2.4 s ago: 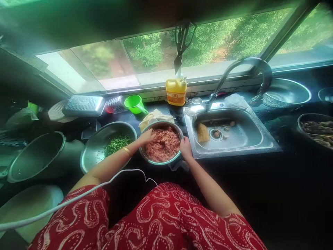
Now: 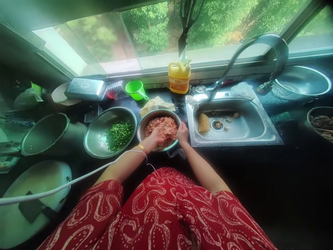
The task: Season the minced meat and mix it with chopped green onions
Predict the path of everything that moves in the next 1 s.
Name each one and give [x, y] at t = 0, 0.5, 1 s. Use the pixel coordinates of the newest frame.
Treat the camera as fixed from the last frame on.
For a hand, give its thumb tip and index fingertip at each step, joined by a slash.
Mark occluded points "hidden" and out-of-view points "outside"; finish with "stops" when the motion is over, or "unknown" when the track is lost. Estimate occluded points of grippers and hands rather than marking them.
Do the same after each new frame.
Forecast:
left hand: [166, 125]/[171, 126] [173, 141]/[176, 140] [160, 138]/[164, 137]

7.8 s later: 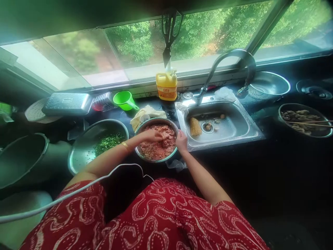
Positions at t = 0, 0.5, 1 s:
left hand: [162, 140]/[163, 139] [166, 154]/[167, 149] [168, 145]/[171, 142]

